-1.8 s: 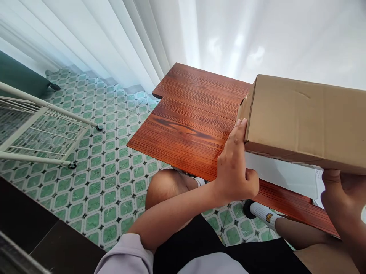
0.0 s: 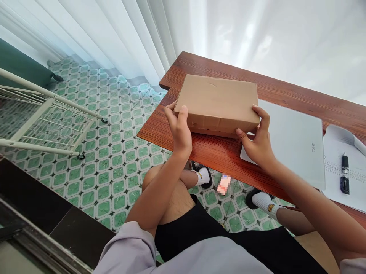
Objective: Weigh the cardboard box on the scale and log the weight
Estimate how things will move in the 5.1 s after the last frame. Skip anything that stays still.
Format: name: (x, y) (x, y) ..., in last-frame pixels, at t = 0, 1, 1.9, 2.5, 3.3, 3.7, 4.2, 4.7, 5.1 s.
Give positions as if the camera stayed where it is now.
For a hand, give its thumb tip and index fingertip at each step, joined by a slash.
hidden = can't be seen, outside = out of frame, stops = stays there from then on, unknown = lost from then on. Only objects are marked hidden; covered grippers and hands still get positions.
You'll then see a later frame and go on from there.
brown cardboard box: (217, 104) (205, 105) stops
black and silver pen: (345, 173) (345, 173) (345, 173) (334, 170) outside outside outside outside outside
left hand: (183, 103)/(178, 105) (250, 152)/(265, 160) (363, 244)/outside (355, 231)/outside (347, 227)/(357, 227) (350, 227)/(355, 225) stops
right hand: (236, 132)/(251, 108) (287, 162)/(285, 160) outside (342, 173)/(330, 166) outside/(360, 179) (354, 167)/(356, 180) (352, 167)/(353, 179) (354, 168)/(355, 180) (353, 168)/(356, 180)

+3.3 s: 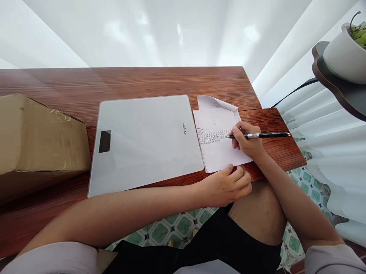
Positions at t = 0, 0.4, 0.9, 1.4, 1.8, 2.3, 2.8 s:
black and silver pen: (259, 135) (252, 136) (251, 137) (252, 136) (252, 135) (261, 134) (245, 136)
right hand: (229, 129)/(232, 138) (224, 131)/(232, 140) (223, 131)/(231, 140) (225, 131)/(231, 140) (225, 132)/(232, 141) (234, 125)/(237, 136) (233, 121)/(232, 118)

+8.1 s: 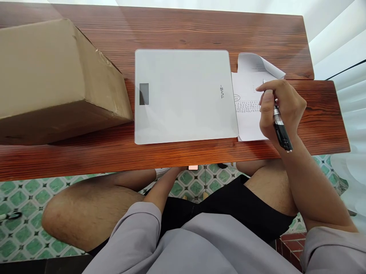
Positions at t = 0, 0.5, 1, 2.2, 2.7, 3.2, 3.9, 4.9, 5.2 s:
brown cardboard box: (54, 82) (54, 82) (54, 82) (54, 82) (54, 82) (54, 82) (65, 88) (24, 84) outside
black and silver pen: (277, 118) (277, 118) (285, 107) (289, 106) stops
right hand: (269, 93)/(254, 94) (269, 92)/(254, 93) (267, 89)/(270, 86) (295, 96)/(285, 92) (297, 99)/(288, 90) (278, 53)/(288, 8) (41, 91)/(88, 55) (7, 108)/(63, 54) (28, 118)/outside

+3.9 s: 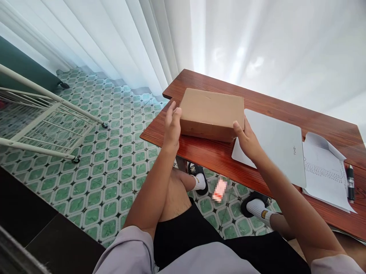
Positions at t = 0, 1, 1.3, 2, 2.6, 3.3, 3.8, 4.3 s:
brown cardboard box: (211, 114) (209, 111) (219, 104) (292, 117) (307, 137) (299, 138) stops
left hand: (179, 108)/(176, 101) (172, 107)/(176, 107) (180, 108)/(183, 103) (236, 118)/(250, 104) (253, 132)/(268, 120) (254, 135)/(262, 126) (239, 124)/(248, 117) (289, 223)/(272, 209)
right hand: (235, 122)/(240, 109) (226, 124)/(237, 108) (230, 130)/(266, 98) (303, 147)/(330, 124) (321, 162)/(341, 144) (314, 163)/(332, 144) (348, 176)/(364, 152) (273, 203)/(273, 208)

